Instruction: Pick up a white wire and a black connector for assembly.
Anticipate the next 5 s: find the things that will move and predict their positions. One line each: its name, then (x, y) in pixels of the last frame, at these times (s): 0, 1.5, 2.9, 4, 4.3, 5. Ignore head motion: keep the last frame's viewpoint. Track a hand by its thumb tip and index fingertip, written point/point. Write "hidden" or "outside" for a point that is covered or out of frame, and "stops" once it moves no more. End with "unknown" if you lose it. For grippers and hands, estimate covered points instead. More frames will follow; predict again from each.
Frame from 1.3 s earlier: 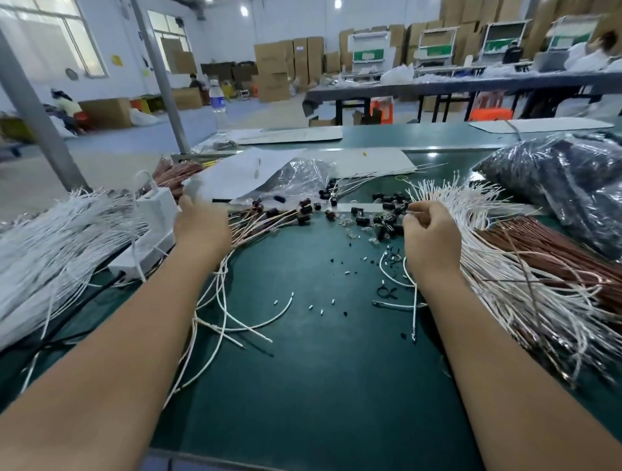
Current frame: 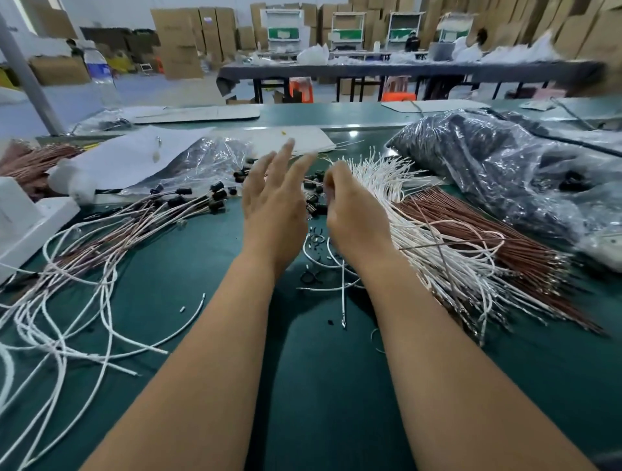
white wire: hidden (316, 188) (317, 195) (317, 195) (290, 193) (275, 194)
black connector: hidden (303, 224) (296, 199) (302, 196) (306, 198) (316, 197)
left hand: (289, 194)/(310, 153) (297, 223)/(297, 217) (293, 209)/(295, 198) (300, 203)/(292, 182) (301, 203)/(295, 192) (217, 180)/(221, 192)
right hand: (335, 190)/(328, 187) (332, 188)/(324, 186) (326, 192)/(320, 191) (320, 195)/(311, 192) (314, 202)/(311, 201) (324, 196)/(324, 190)

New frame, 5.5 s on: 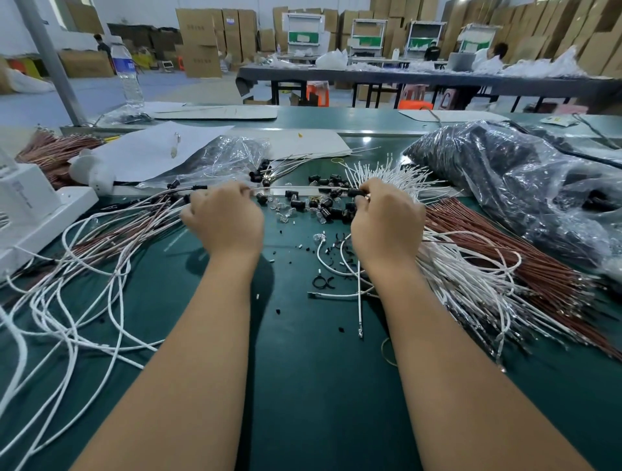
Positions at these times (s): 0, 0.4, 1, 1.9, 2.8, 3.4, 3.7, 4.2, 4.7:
white wire: (301, 189) (223, 231) (218, 243) (215, 243) (221, 244) (221, 247) (219, 248) (224, 245) (226, 250)
black connector: (355, 193) (337, 200) (318, 200) (316, 191) (329, 196) (331, 197) (331, 195) (340, 196) (336, 199)
left hand: (236, 187)/(241, 182) (295, 195)/(301, 195) (306, 195)/(311, 199) (307, 191)/(310, 189) (314, 196)/(319, 194) (320, 200)/(322, 199) (319, 197)/(322, 198) (329, 200)/(336, 194) (328, 198)/(330, 199)
right hand: (361, 194)/(361, 190) (345, 201)/(343, 193) (335, 204)/(335, 187) (354, 188)/(353, 185) (348, 192)/(346, 190) (344, 194)/(342, 193) (345, 193)/(340, 191) (348, 193)/(342, 192) (425, 216)/(394, 224)

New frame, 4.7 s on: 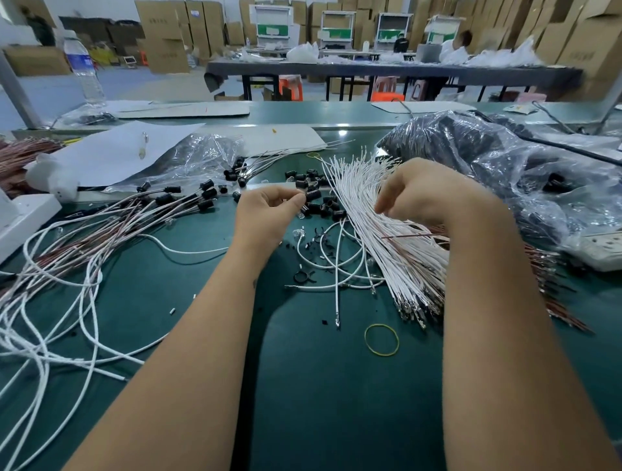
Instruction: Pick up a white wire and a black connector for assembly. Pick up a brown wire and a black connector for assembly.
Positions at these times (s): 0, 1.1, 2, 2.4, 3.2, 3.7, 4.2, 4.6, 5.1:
white wire: (204, 253) (207, 255) (183, 271) (183, 270) (187, 269) (186, 286) (178, 291) stops
black connector: (312, 195) (314, 200) (292, 199) (293, 198) (302, 198) (299, 199) (291, 196) (300, 197) (301, 196)
brown wire: (413, 235) (391, 124) (316, 193) (307, 196) (283, 200) (219, 235) (211, 242) (211, 245) (211, 248)
left hand: (304, 194)/(306, 195) (307, 197)/(309, 201) (282, 196)/(286, 203) (283, 194)/(286, 200) (272, 199)/(273, 186) (286, 205)/(295, 206) (275, 201)/(284, 206) (292, 205)/(292, 210) (289, 202)/(295, 208)
right hand: (399, 207)/(370, 216) (398, 132)/(394, 130) (325, 189)/(313, 187) (332, 199)/(307, 188) (308, 195)/(303, 196) (305, 199)/(299, 189) (316, 185)/(314, 196) (316, 192)/(314, 194) (313, 191)/(310, 195)

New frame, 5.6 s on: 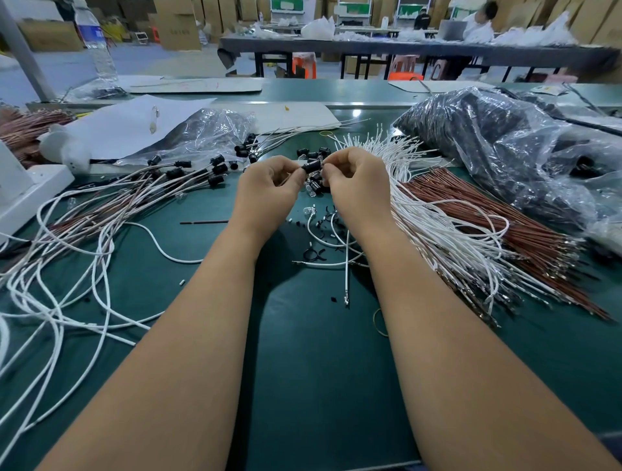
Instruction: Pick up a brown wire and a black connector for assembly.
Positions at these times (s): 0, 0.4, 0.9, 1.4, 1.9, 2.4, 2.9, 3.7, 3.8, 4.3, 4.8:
white wire: (187, 261) (182, 261) (180, 261) (179, 262) (181, 253) (181, 257) (182, 257) (191, 260) (192, 258) (194, 249) (193, 250)
black connector: (312, 167) (310, 169) (315, 174) (306, 170) (297, 161) (313, 164) (314, 169) (323, 169) stops
brown wire: (220, 221) (215, 223) (213, 222) (210, 227) (218, 190) (222, 193) (223, 193) (229, 208) stops
left hand: (302, 173)/(307, 180) (304, 173)/(306, 177) (311, 183)/(318, 181) (299, 182)/(304, 177) (297, 174)/(300, 163) (305, 170)/(307, 169) (305, 176)/(307, 172) (311, 178)/(312, 183) (312, 176)/(314, 178) (314, 178)/(320, 173) (316, 182)/(318, 182)
right hand: (326, 166)/(322, 166) (315, 166)/(318, 170) (315, 172)/(316, 174) (303, 183)/(303, 170) (298, 184)/(294, 156) (316, 169)/(317, 163) (315, 168)/(315, 168) (313, 178)/(315, 179) (315, 175)/(316, 176) (316, 170)/(317, 171) (312, 176)/(314, 177)

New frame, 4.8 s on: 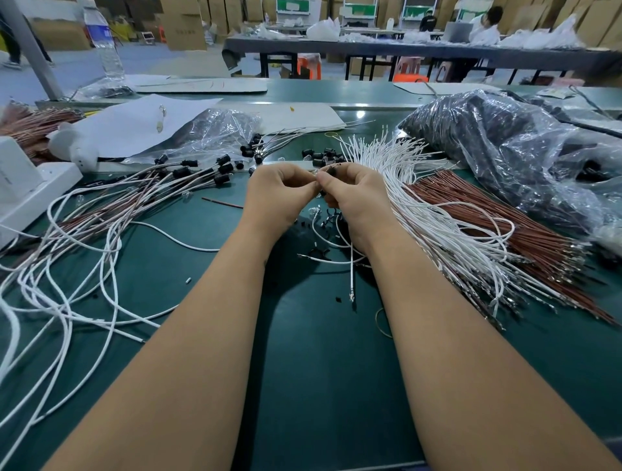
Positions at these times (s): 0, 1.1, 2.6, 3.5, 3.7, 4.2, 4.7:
white wire: (198, 249) (195, 257) (191, 264) (189, 245) (189, 250) (188, 255) (187, 258)
black connector: (330, 172) (319, 180) (325, 177) (306, 157) (307, 159) (313, 173) (315, 176)
brown wire: (234, 206) (230, 210) (212, 244) (231, 189) stops
left hand: (321, 183)/(323, 183) (317, 185)/(319, 178) (324, 186)/(324, 187) (299, 162)/(305, 158) (293, 168)/(304, 163) (298, 171)/(306, 180) (302, 176)/(308, 184)
right hand: (317, 176)/(319, 178) (333, 174)/(326, 170) (327, 171)/(328, 167) (325, 176)/(317, 171) (337, 164)/(329, 162) (333, 165)/(325, 166) (334, 168)/(330, 168)

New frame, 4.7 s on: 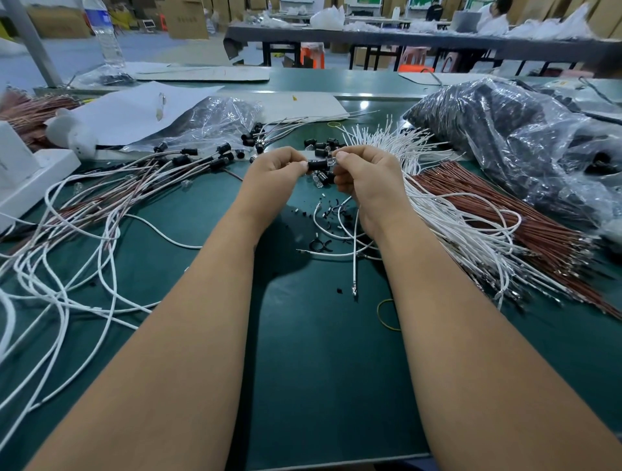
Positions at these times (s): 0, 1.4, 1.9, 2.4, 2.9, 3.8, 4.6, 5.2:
black connector: (318, 165) (319, 161) (317, 171) (320, 169) (318, 164) (323, 164) (328, 161) (311, 153)
brown wire: (236, 177) (231, 178) (232, 182) (234, 183) (227, 186) (228, 195) (223, 212) hidden
left hand: (304, 164)/(310, 173) (305, 164)/(311, 169) (311, 170)/(313, 171) (313, 173)/(317, 176) (301, 169)/(306, 179) (313, 170)/(314, 172) (323, 175)/(329, 168) (299, 163)/(308, 147)
right hand: (337, 157)/(333, 156) (328, 178)/(319, 162) (321, 169)/(316, 174) (327, 167)/(323, 168) (337, 165)/(331, 158) (338, 161)/(329, 156) (329, 159)/(332, 148) (306, 168)/(308, 147)

